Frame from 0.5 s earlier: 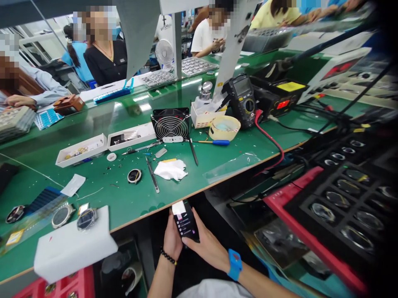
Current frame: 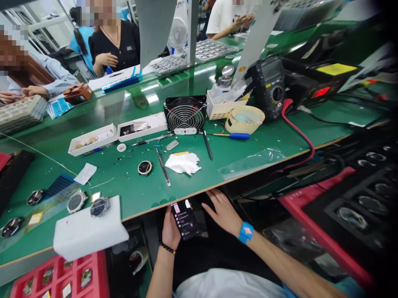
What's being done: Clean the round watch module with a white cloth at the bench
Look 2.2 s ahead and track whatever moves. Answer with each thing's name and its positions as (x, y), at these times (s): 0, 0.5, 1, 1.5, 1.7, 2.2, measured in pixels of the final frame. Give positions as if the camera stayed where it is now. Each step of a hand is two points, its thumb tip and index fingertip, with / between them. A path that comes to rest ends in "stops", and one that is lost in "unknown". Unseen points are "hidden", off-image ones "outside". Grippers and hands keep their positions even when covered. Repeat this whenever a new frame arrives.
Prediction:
black smartphone: (185, 219) (167, 220) (160, 225) stops
left hand: (171, 203)/(183, 200) (153, 205)/(162, 201) (149, 212)/(157, 208) (147, 213)/(155, 207) (145, 213)/(154, 208) (143, 213)/(152, 207)
right hand: (204, 204)/(203, 189) (210, 190)/(212, 185) stops

